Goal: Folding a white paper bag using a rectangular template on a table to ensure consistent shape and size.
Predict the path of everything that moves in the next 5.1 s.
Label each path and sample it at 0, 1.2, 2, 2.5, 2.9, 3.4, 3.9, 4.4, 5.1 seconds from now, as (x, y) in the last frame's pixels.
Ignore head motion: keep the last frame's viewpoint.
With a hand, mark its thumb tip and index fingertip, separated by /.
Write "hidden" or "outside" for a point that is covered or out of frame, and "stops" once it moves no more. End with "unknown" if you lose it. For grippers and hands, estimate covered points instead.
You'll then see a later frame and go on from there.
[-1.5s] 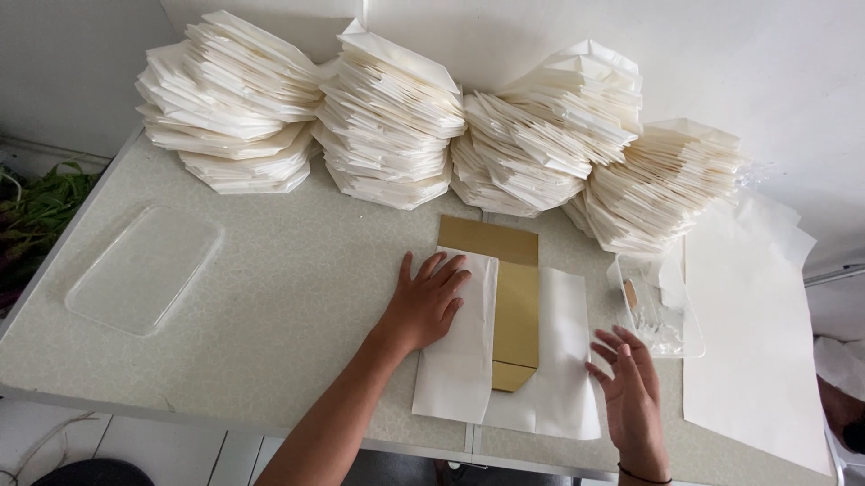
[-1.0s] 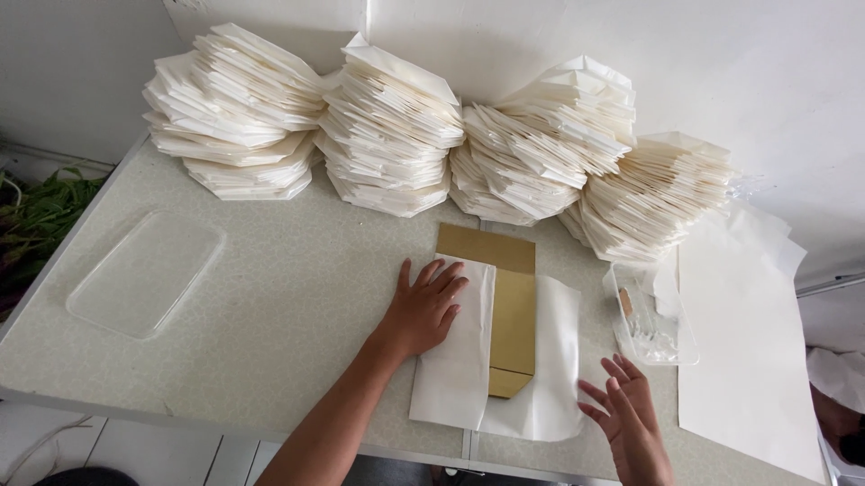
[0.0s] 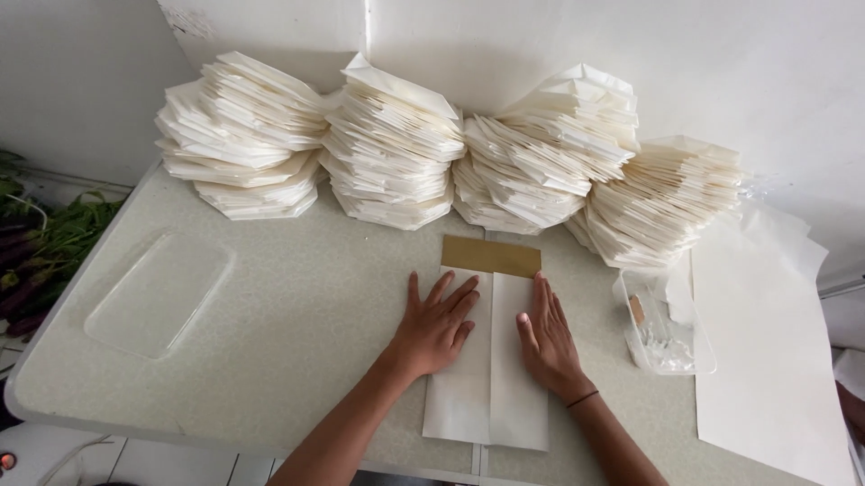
left hand: (471, 322)/(478, 298) (476, 324)/(479, 299) (474, 322)/(476, 294) (476, 328)/(479, 303) (474, 469)/(479, 374) (439, 433)/(468, 395) (453, 404)/(464, 398) (472, 389)/(466, 381) (483, 370)/(469, 365)
right hand: (519, 312)/(537, 276) (472, 329)/(495, 281) (508, 482)/(495, 436) (530, 450)/(543, 408) (537, 440)/(534, 376) (534, 439)/(532, 373) (525, 413)/(534, 356) (511, 413)/(554, 368) (527, 412)/(531, 373)

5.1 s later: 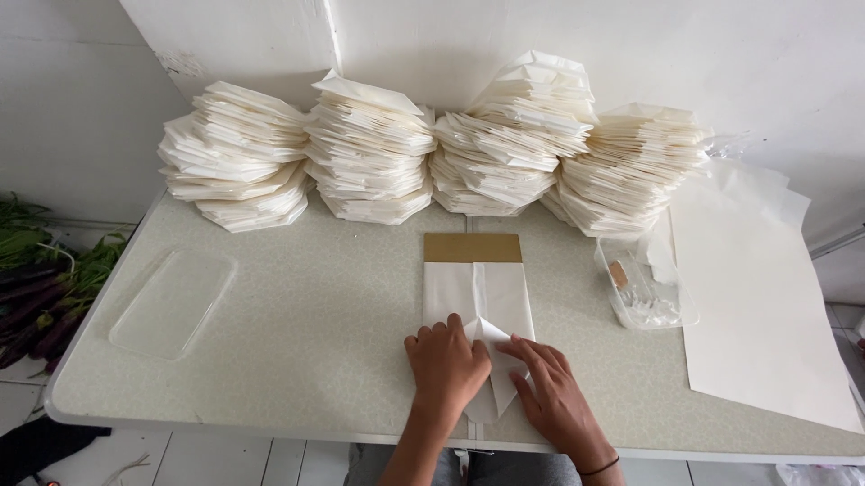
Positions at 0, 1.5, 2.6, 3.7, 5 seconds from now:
left hand: (470, 343)/(458, 341) (444, 394)/(441, 344) (460, 433)/(460, 376) (466, 367)/(460, 366) (462, 368)/(457, 328)
right hand: (513, 376)/(511, 337) (502, 397)/(510, 342) (539, 433)/(523, 356) (498, 409)/(500, 384) (506, 378)/(508, 327)

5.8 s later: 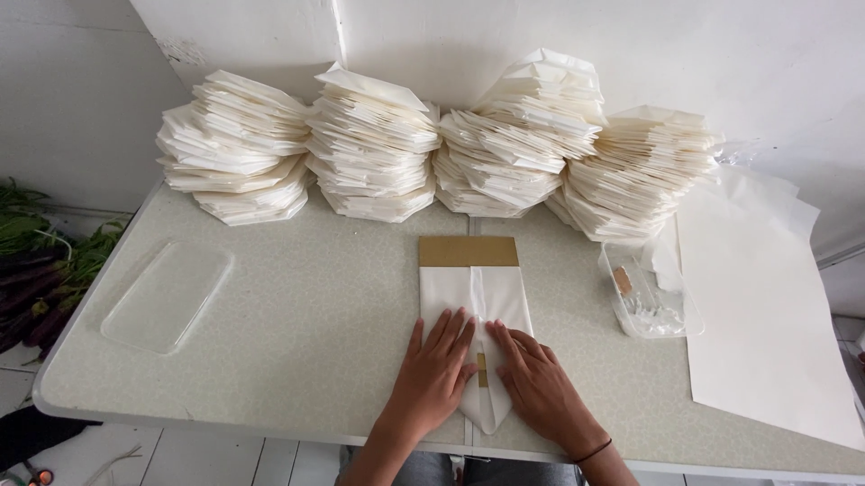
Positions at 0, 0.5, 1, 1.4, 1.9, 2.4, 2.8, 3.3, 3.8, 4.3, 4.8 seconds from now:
white paper bag: (476, 340) (473, 343) (478, 341) (477, 342) (477, 343) (482, 341) (481, 344) (478, 340) (476, 342) (478, 367) (479, 370)
gold cardboard template: (468, 251) (468, 251) (468, 251) (468, 251) (468, 251) (468, 251) (468, 251) (468, 251) (471, 251) (481, 276) (483, 280)
left hand: (476, 364)/(474, 321) (476, 375)/(469, 332) (477, 371)/(473, 329) (478, 366)/(474, 324) (475, 361)/(475, 322) (475, 360)/(477, 321) (476, 361)/(471, 321) (454, 385)/(452, 339) (468, 478)/(482, 433) (474, 464)/(485, 452) (489, 477)/(490, 473)
right hand: (500, 367)/(493, 322) (480, 357)/(476, 314) (494, 372)/(489, 324) (490, 361)/(483, 316) (512, 382)/(506, 335) (483, 485)/(499, 421) (494, 390)/(484, 341) (481, 357)/(475, 312) (483, 357)/(476, 312) (482, 392)/(473, 342) (484, 397)/(475, 347)

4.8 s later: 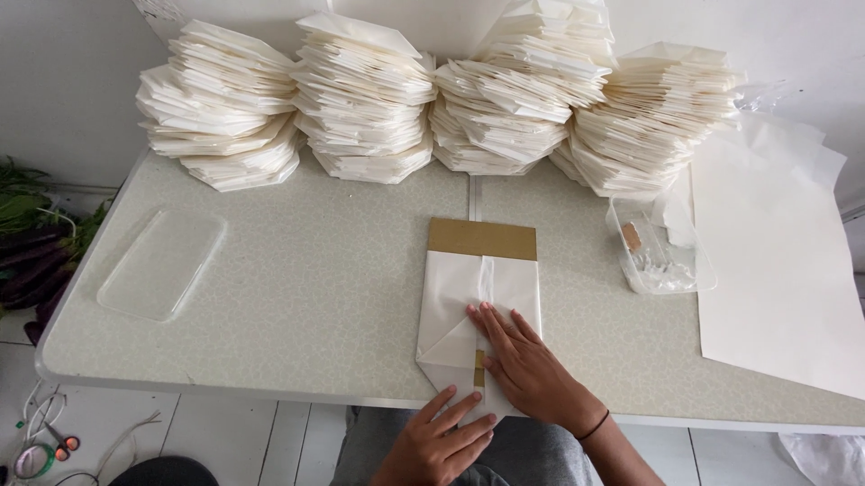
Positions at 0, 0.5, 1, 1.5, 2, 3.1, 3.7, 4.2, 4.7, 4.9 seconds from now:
left hand: (490, 436)/(492, 432) (460, 415)/(466, 395) (452, 401)/(463, 404) (464, 408)/(464, 400) (454, 399)/(458, 409) (463, 369)/(458, 377) (454, 391)/(459, 378) stops
right hand: (486, 359)/(476, 308) (489, 371)/(479, 323) (499, 415)/(510, 376) (499, 409)/(501, 394) (499, 417)/(499, 405) (485, 373)/(511, 329) (476, 396)/(476, 368) (477, 399)/(474, 370) (484, 400)/(472, 370) (486, 399)/(477, 373)

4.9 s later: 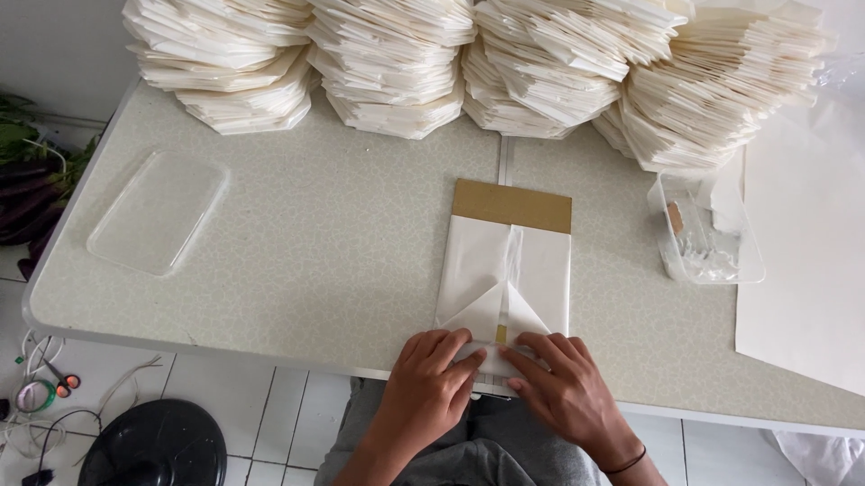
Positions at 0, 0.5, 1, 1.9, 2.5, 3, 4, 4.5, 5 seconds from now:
gold cardboard template: (512, 207) (511, 207) (512, 207) (514, 205) (512, 206) (511, 206) (489, 213) (496, 214) (500, 218)
left hand: (474, 369)/(481, 355) (473, 369)/(480, 355) (470, 370)/(480, 357) (487, 367)/(484, 353) (497, 348)/(483, 294) (486, 311)/(482, 297) (462, 326)/(467, 323) (472, 324)/(479, 326) (478, 339)/(485, 334)
right hand: (509, 379)/(500, 350) (516, 393)/(506, 352) (524, 398)/(511, 352) (515, 387)/(516, 365) (518, 333)/(540, 265) (521, 319)/(538, 264) (530, 323)/(522, 285) (528, 330)/(521, 289) (524, 424)/(526, 334)

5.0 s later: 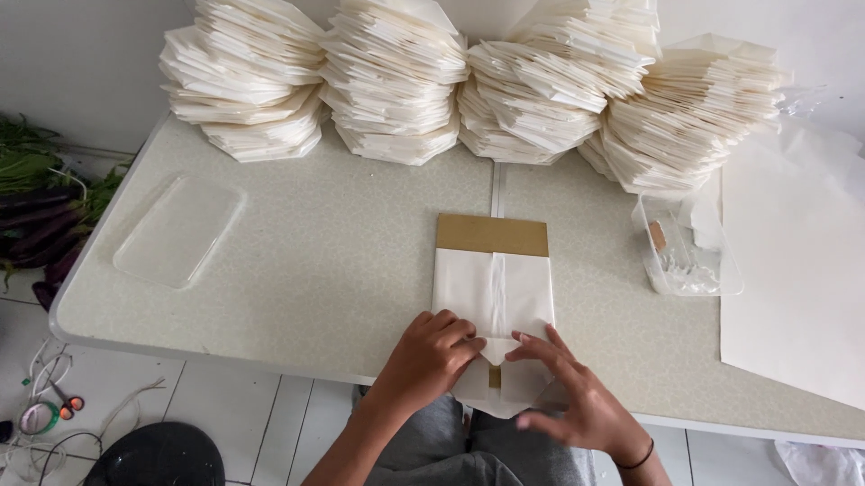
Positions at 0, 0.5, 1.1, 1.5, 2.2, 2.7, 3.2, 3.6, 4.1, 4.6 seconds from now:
white paper bag: (495, 328) (495, 325) (496, 326) (495, 326) (500, 292) (504, 252) (509, 245) (506, 248) stops
gold cardboard template: (492, 235) (491, 235) (492, 235) (492, 235) (503, 208) (516, 174) stops
left hand: (474, 349)/(480, 345) (480, 349)/(485, 351) (477, 378)/(491, 371) (481, 381)/(487, 371) (489, 333)/(497, 298) (488, 290)/(477, 279) (498, 290)/(485, 292) (479, 320)/(486, 292) (487, 279)/(480, 257) (484, 250)/(480, 247)
right hand: (516, 428)/(517, 341) (503, 379)/(527, 313) (506, 371)/(513, 323) (512, 391)/(492, 373) (496, 337)/(506, 266) (500, 291)/(499, 227) (496, 311)/(499, 235) (504, 309)/(488, 248) (520, 316)/(512, 225) (507, 282)/(527, 201)

